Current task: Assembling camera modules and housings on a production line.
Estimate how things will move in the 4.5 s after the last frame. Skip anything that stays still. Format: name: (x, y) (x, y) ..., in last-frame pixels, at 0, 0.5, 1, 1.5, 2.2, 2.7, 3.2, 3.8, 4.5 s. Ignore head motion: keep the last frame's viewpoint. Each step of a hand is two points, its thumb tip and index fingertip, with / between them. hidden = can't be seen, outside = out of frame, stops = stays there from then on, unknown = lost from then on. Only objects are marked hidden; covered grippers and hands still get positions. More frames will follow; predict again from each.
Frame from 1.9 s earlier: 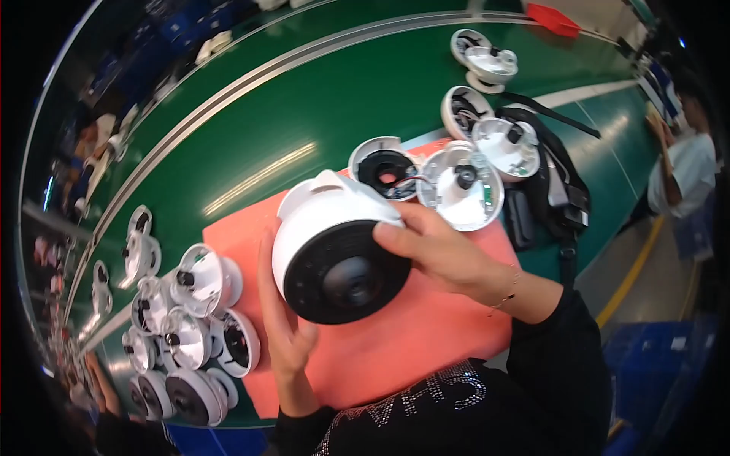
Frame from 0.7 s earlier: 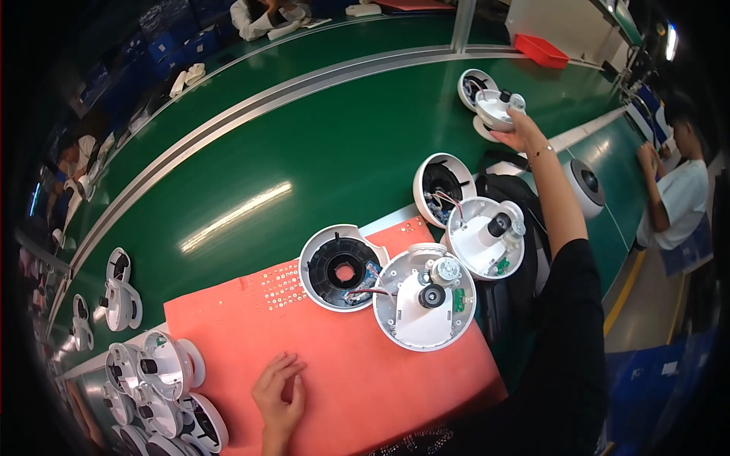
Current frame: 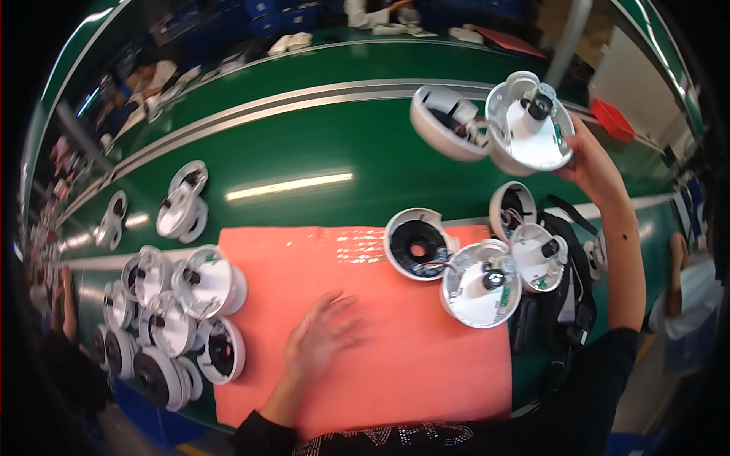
white camera housing with wired cover: (519, 125) (304, 362) (335, 349) (350, 342) (295, 380) (319, 366) (315, 366) (313, 351) (310, 366)
left hand: (304, 317)/(337, 292) (282, 415)/(313, 393) (238, 398)/(269, 358) (285, 391)/(289, 370) (324, 425)/(311, 385) (339, 426)/(321, 396) (350, 428)/(321, 391) (291, 344)/(305, 348) (328, 405)/(305, 384)
right hand: (567, 141)/(553, 110) (390, 325)/(356, 273) (366, 331)/(345, 276) outside/(317, 440) (389, 427)/(379, 370) (393, 423)/(391, 376) (402, 412)/(398, 363) (351, 315)/(345, 287) (382, 383)/(372, 331)

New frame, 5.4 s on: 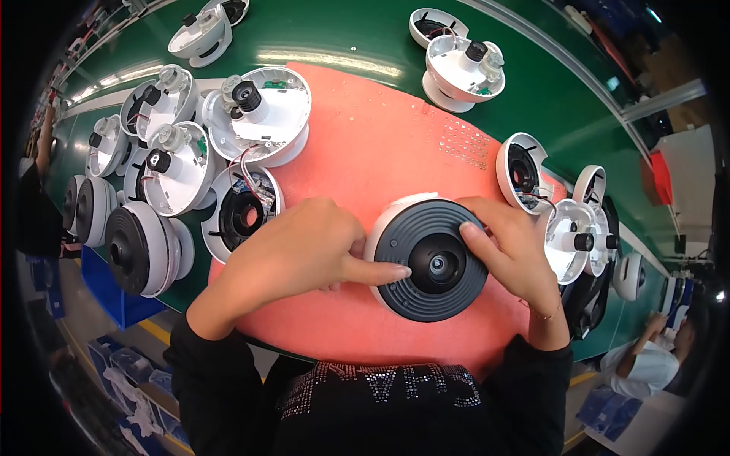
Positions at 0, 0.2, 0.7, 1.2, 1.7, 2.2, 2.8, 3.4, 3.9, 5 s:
white camera housing with wired cover: (428, 259) (427, 253) (439, 225) (418, 102) (416, 70) (438, 80) (412, 121) (461, 101) (430, 79) (108, 253)
white camera housing with wired cover: (461, 66) (461, 66) (461, 66) (461, 66) (461, 66) (461, 66) (461, 66) (461, 66) (577, 128) (568, 39)
left hand: (391, 277)/(339, 273) (392, 268)/(359, 255) (393, 296)/(370, 166) (294, 112)/(359, 62) (317, 64)/(387, 22) (388, 66)/(394, 31) (388, 56)/(404, 85) (461, 94)/(418, 80) (435, 75)/(382, 68) (107, 267)/(110, 249)
right hand: (465, 222)/(467, 208) (454, 224)/(453, 214) (422, 279)/(478, 186) (429, 214)/(516, 70) (426, 153)/(498, 50) (438, 122)/(478, 67) (396, 159)/(433, 98) (501, 106)/(484, 99) (579, 101)/(563, 95) (587, 62)/(572, 55)

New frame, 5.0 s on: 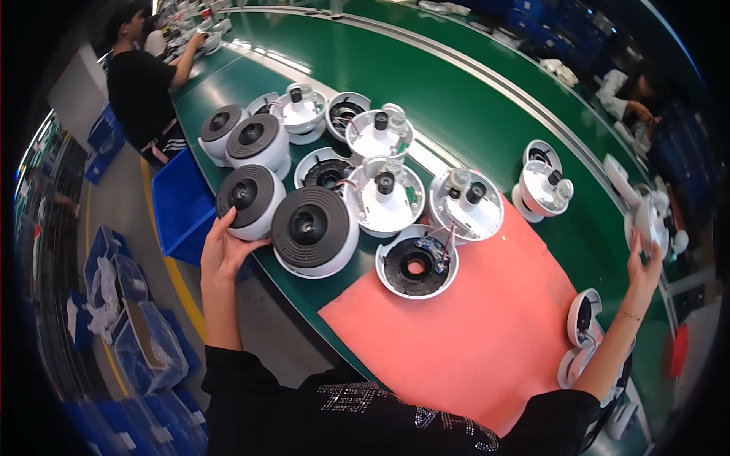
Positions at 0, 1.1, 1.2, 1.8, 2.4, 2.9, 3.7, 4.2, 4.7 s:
white camera housing with wired cover: (251, 202) (257, 170) stops
white camera housing with wired cover: (646, 219) (551, 314) (550, 314) (541, 336) (542, 338) (530, 348) (532, 340) stops
left hand: (233, 209)/(242, 197) (423, 315)/(475, 323) (421, 319)/(472, 324) (455, 363)/(472, 330) (479, 338)/(492, 323) (457, 360)/(491, 349) (491, 347)/(462, 324) (491, 344)/(460, 320) (489, 340)/(460, 319)
right hand: (651, 242)/(644, 234) (566, 331)/(554, 306) (565, 333)/(552, 311) (455, 427)/(472, 404) (552, 358)/(553, 326) (552, 375)/(559, 343) (543, 330)/(544, 343) (527, 358)/(550, 331) (520, 364)/(520, 338)

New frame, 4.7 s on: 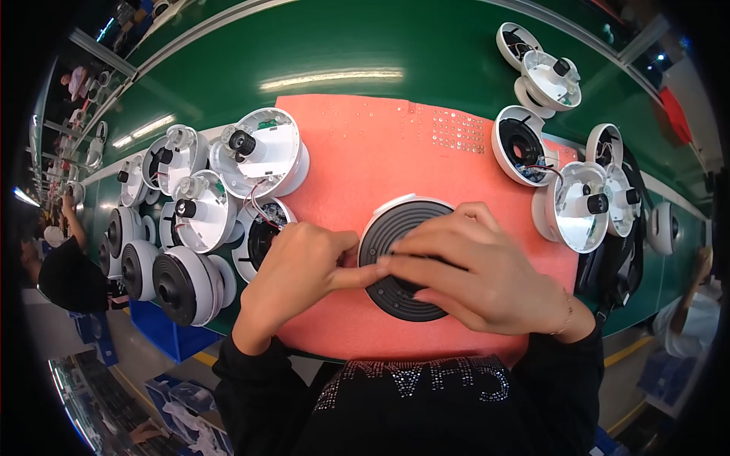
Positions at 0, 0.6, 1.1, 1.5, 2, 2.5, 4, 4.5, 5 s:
white camera housing with wired cover: (413, 258) (426, 236) (397, 117) (391, 28) (426, 35) stops
white camera housing with wired cover: (547, 79) (547, 79) (547, 79) (547, 79) (547, 79) (594, 85) (434, 228) (451, 233) (440, 270)
left hand: (383, 271)/(339, 267) (411, 296)/(374, 202) (307, 197)/(312, 110) (315, 61)/(356, 50) (431, 161)/(436, 155) (430, 163)/(436, 159) (292, 297)/(351, 279) (401, 269)/(379, 218) (388, 302)/(405, 273)
right hand: (435, 285)/(398, 261) (430, 289)/(451, 197) (434, 244)/(470, 62) (427, 21)/(416, 26) (466, 16)/(470, 41) (596, 88)/(593, 103) (456, 274)/(508, 203) (517, 290)/(499, 210) (486, 301)/(480, 239)

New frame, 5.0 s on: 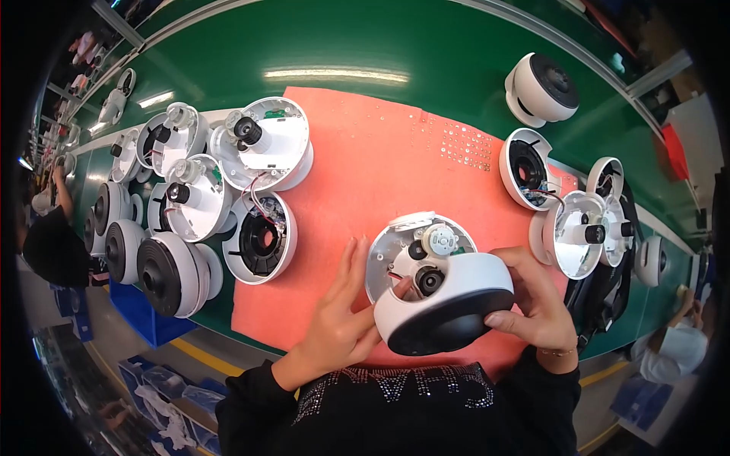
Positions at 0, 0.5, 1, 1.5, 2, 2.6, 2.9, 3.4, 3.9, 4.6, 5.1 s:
white camera housing with wired cover: (433, 283) (425, 281) (426, 276) (426, 275) (433, 279) (434, 279) (437, 282) (438, 290) (490, 265) (576, 219) (511, 84)
left hand: (380, 311)/(401, 284) (385, 319)/(360, 280) (390, 287)/(339, 269) (388, 284)/(342, 264) (384, 282)/(339, 269) (387, 280)/(338, 265) (387, 283)/(336, 269) (394, 281)/(399, 246) (426, 298)/(403, 180) (369, 207)/(364, 122) (393, 109)/(408, 90)
right hand: (482, 320)/(482, 258) (463, 314)/(475, 272) (460, 253)/(486, 256) (430, 326)/(409, 291) (427, 304)/(421, 258) (450, 263)/(467, 195) (462, 237)/(478, 248) (449, 256)/(444, 228) (447, 277)/(488, 194) (444, 258)/(499, 99) (433, 117)/(490, 64)

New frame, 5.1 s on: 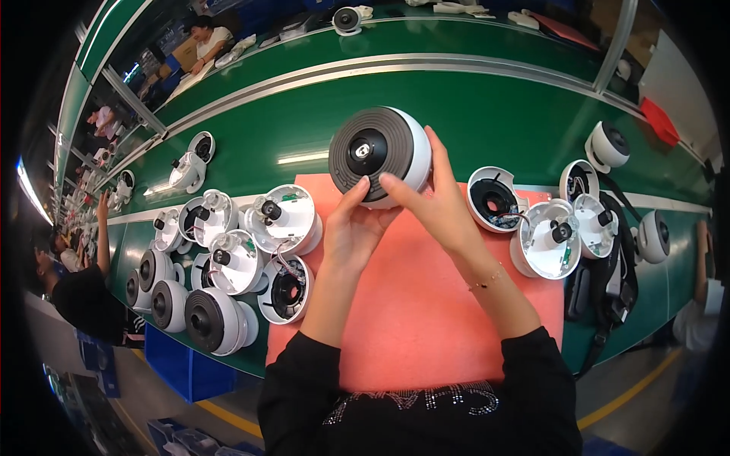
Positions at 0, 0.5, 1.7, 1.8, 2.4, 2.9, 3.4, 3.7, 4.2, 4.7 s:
white camera housing with wired cover: (380, 156) (381, 150) (444, 135) stops
white camera housing with wired cover: (545, 237) (545, 237) (543, 236) (536, 241) (448, 281) (419, 290) (426, 307) (438, 296) (430, 291) (428, 288)
left hand: (362, 182)/(375, 165) (362, 173)/(371, 161) (429, 244)/(447, 239) (420, 254)/(444, 251) (333, 305)/(378, 298) (321, 319)/(367, 312) (402, 357)/(399, 308) (423, 357)/(412, 315) (412, 367)/(425, 324) (413, 361)/(417, 311)
right hand: (387, 181)/(427, 128) (405, 157)/(411, 143) (556, 277)/(566, 256) (550, 284)/(564, 259) (497, 298)/(495, 255) (445, 355)/(467, 301) (457, 344)/(466, 279) (474, 347)/(483, 289) (472, 378)/(466, 315) (453, 356)/(469, 315)

